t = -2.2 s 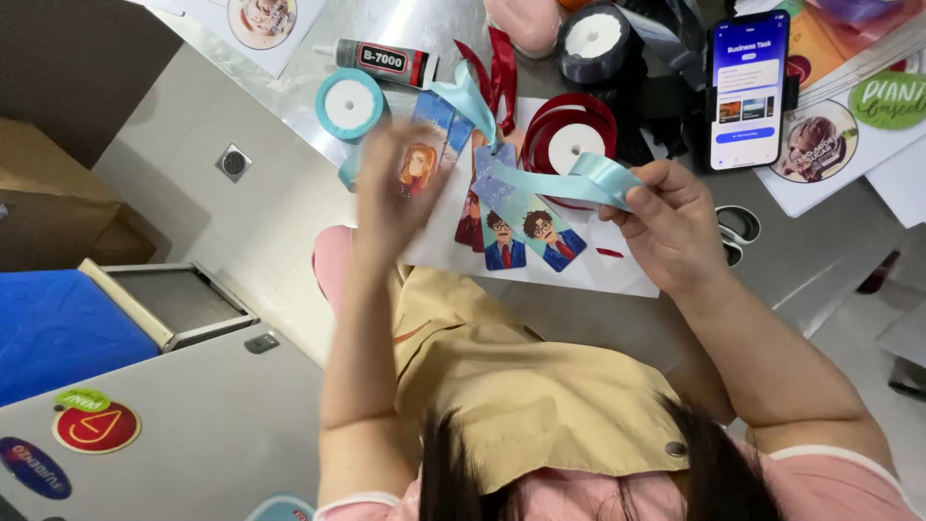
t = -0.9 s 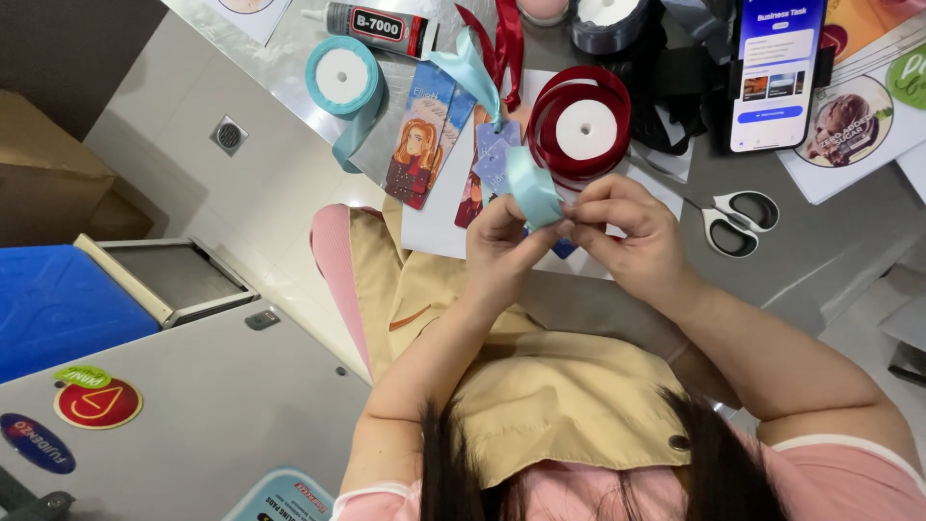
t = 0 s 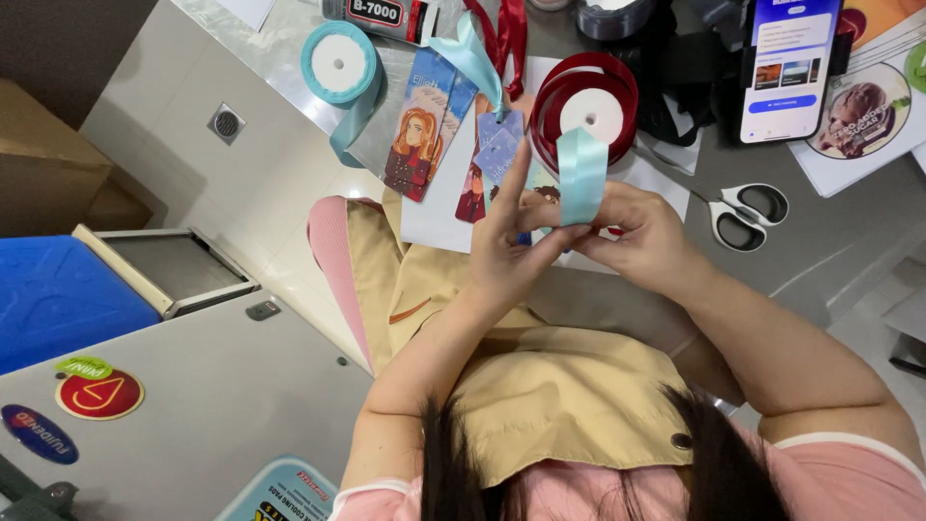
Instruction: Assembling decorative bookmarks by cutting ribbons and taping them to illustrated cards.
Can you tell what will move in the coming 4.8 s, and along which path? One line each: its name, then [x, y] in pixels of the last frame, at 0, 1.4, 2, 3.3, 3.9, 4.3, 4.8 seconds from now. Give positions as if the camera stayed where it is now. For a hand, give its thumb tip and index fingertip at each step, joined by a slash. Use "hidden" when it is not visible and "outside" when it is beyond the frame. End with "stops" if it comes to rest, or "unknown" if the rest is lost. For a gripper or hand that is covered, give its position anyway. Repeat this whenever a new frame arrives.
light blue ribbon piece: [582, 177] [693, 217] [684, 231] [646, 209] [568, 183] [581, 181] [580, 197]
bookmark with man in glasses: [541, 200] [566, 257] [560, 262] [563, 271] [600, 279] [591, 290] [584, 276]
left hand: [583, 223]/[517, 139] [596, 218]/[585, 192] [584, 217]/[578, 197] [586, 222]/[566, 212] [573, 213]/[560, 212] [559, 202]/[545, 200] [563, 196]/[559, 182]
right hand: [565, 228]/[563, 222] [599, 212]/[612, 217] [591, 212]/[602, 217] [592, 220]/[596, 223] [587, 220]/[591, 207] [591, 229]/[597, 219] [586, 242]/[588, 235]

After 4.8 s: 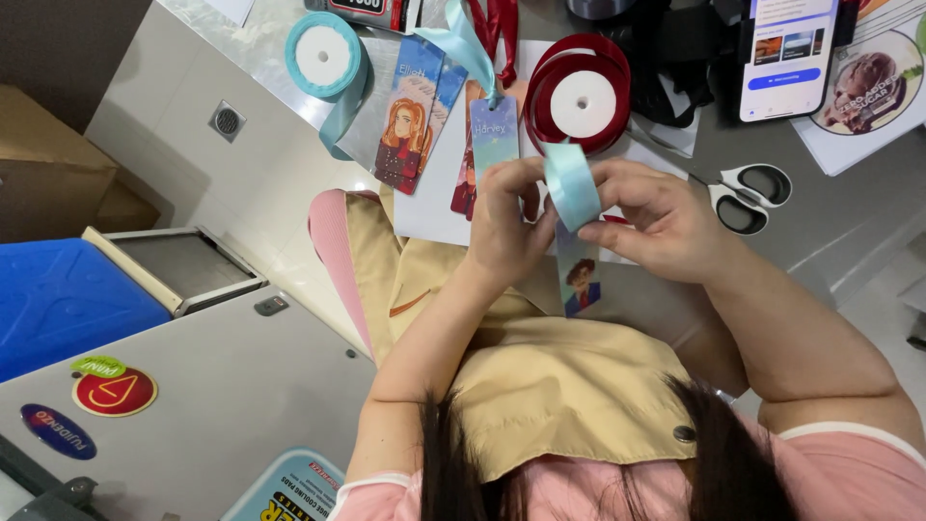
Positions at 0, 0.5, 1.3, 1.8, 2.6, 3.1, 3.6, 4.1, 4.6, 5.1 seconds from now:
light blue ribbon piece: [572, 185] [596, 188] [592, 194] [586, 183] [594, 200] [583, 224] [593, 243] [560, 201] [525, 169] [515, 167]
bookmark with man in glasses: [579, 266] [583, 256] [579, 256] [590, 254] [589, 260] [596, 270] [616, 279] [599, 236] [589, 228] [586, 226]
left hand: [556, 184]/[549, 170] [543, 177]/[536, 155] [567, 192]/[538, 149] [555, 195]/[556, 144] [547, 208]/[562, 163] [577, 230]/[573, 157] [597, 265]/[599, 174] [539, 202]/[539, 153] [490, 157]/[471, 115] [535, 167]/[531, 149]
right hand: [578, 231]/[581, 225] [584, 232]/[591, 200] [591, 226]/[592, 219] [590, 203]/[593, 198] [605, 221]/[611, 229] [608, 235]/[631, 245] [602, 236]/[636, 249] [579, 255]/[574, 178] [565, 234]/[561, 163] [565, 231]/[572, 193]

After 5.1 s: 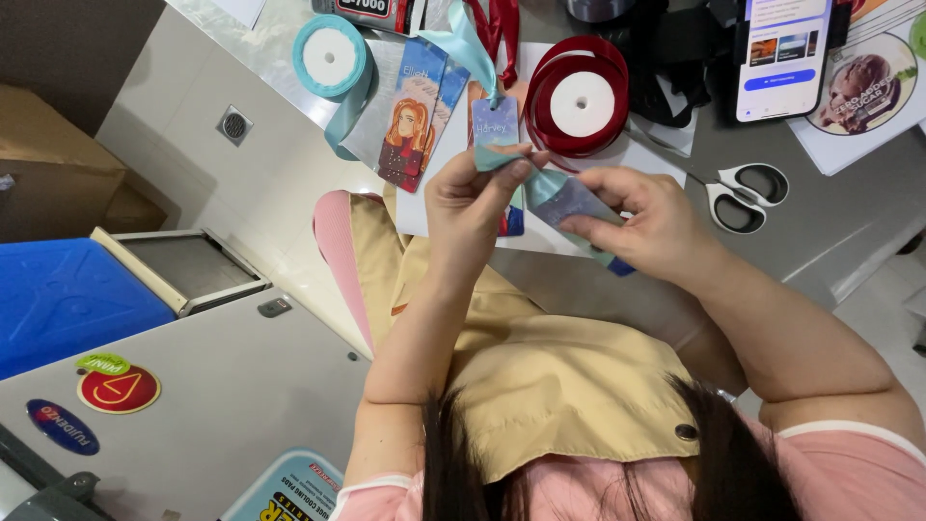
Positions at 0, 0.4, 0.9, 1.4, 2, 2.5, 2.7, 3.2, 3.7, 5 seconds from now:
light blue ribbon piece: [515, 165] [499, 151] [483, 132] [473, 135] [473, 117] [456, 55] [457, 44] stops
bookmark with man in glasses: [584, 223] [572, 233] [571, 230] [550, 224] [541, 232] [438, 193] [444, 166] [446, 158] stops
bookmark with red-haired character: [412, 116] [412, 116] [412, 116] [412, 116] [412, 116] [412, 116] [412, 116] [428, 109] [407, 104] [555, 187]
left hand: [535, 163]/[531, 147] [490, 133]/[494, 139] [459, 103]/[469, 123] [538, 150]/[536, 125] [502, 140]/[499, 149] [483, 40]/[475, 22] [412, 17]/outside [428, 151]/[388, 86] [407, 151]/[385, 125] [553, 231]/[531, 174]
right hand: [564, 227]/[571, 191] [554, 234]/[567, 223] [557, 230]/[562, 216] [555, 223]/[565, 209] [540, 234]/[560, 230] [504, 215]/[502, 140] [506, 190]/[504, 132] [565, 142]/[570, 109] [561, 160]/[570, 64] [614, 125]/[625, 110]

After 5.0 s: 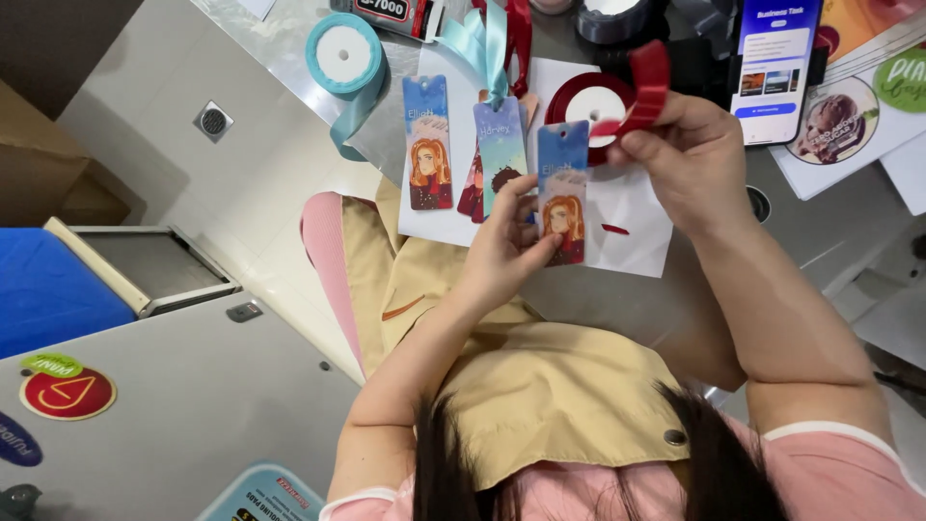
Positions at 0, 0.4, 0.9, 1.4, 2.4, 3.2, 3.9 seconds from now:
bookmark with red-haired character: [563, 192] [580, 201] [548, 223] [545, 209] [539, 220] [498, 188] [498, 188]
dark gray ribbon spool: [612, 16] [612, 16] [612, 16] [612, 16] [612, 16] outside [546, 148]
left hand: [558, 235]/[539, 180] [572, 248]/[559, 181] [550, 203]/[531, 149] [594, 239]/[575, 172] [536, 189]/[504, 134] [527, 199]/[500, 155] [549, 207]/[487, 107]
right hand: [624, 136]/[636, 123] [585, 158]/[598, 140] [587, 164]/[599, 141] [570, 227]/[566, 213] [641, 117]/[638, 122] [574, 50]/outside [532, 204]/[530, 120]

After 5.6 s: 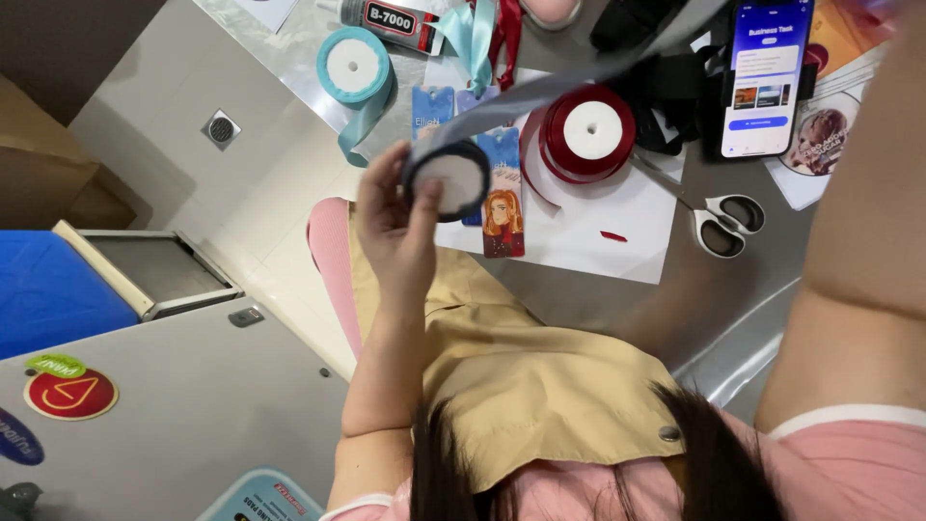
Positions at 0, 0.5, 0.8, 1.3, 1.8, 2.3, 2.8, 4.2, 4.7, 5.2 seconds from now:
dark gray ribbon spool: [447, 181] [233, 194] [145, 249] [179, 241] [336, 238] [570, 322] [546, 304] [575, 304] [673, 86] [626, 105]
left hand: [429, 183]/[394, 148] [211, 205]/[188, 196] [126, 262]/[108, 261] [152, 252]/[134, 238] [311, 245]/[285, 213] [547, 340]/[566, 311] [542, 325]/[538, 285] [571, 313]/[558, 290] [520, 224]/[475, 181] [505, 225]/[476, 162]
right hand: [657, 49]/[631, 51] [514, 229]/[514, 233] [568, 197]/[564, 207] [527, 223]/[559, 246] [633, 238]/[645, 211] [563, 350]/[538, 292] [562, 317]/[546, 279] [595, 311]/[579, 287] [705, 83]/[698, 39] outside

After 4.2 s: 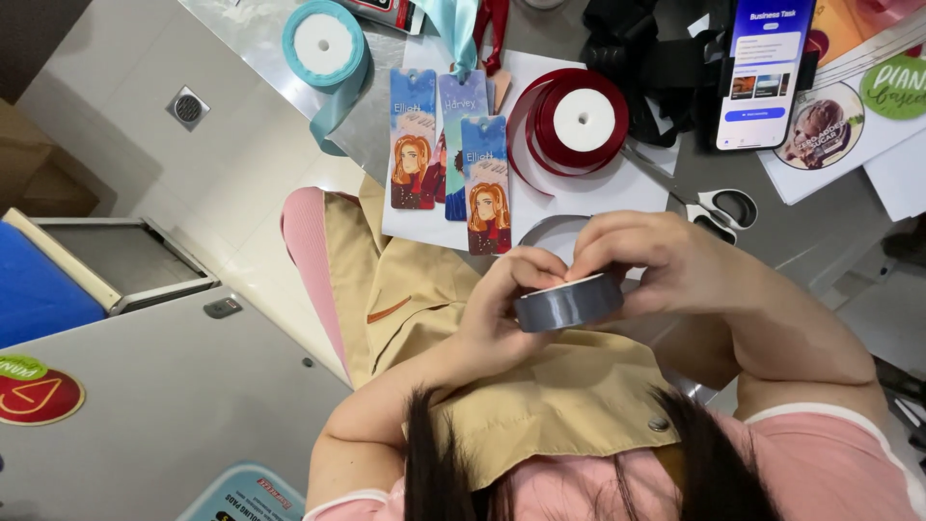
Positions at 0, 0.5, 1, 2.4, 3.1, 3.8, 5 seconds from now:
bookmark with red-haired character: [486, 185] [484, 181] [493, 168] [477, 156] [477, 161] hidden [493, 118]
dark gray ribbon spool: [569, 302] [676, 68] [624, 88] stops
orange ribbon spool: hidden hidden hidden [533, 159] [513, 138] [518, 133] [532, 183]
left hand: [564, 312]/[551, 288] [510, 215]/[462, 169] [494, 214]/[463, 148] [462, 193]/[461, 159] [483, 172]/[475, 140] [538, 183]/[484, 94] [560, 207]/[499, 132]
right hand: [589, 309]/[572, 285] [709, 66]/[704, 16] outside [545, 201]/[518, 125] [540, 170]/[515, 123] [551, 167]/[542, 151] [575, 202]/[585, 202]

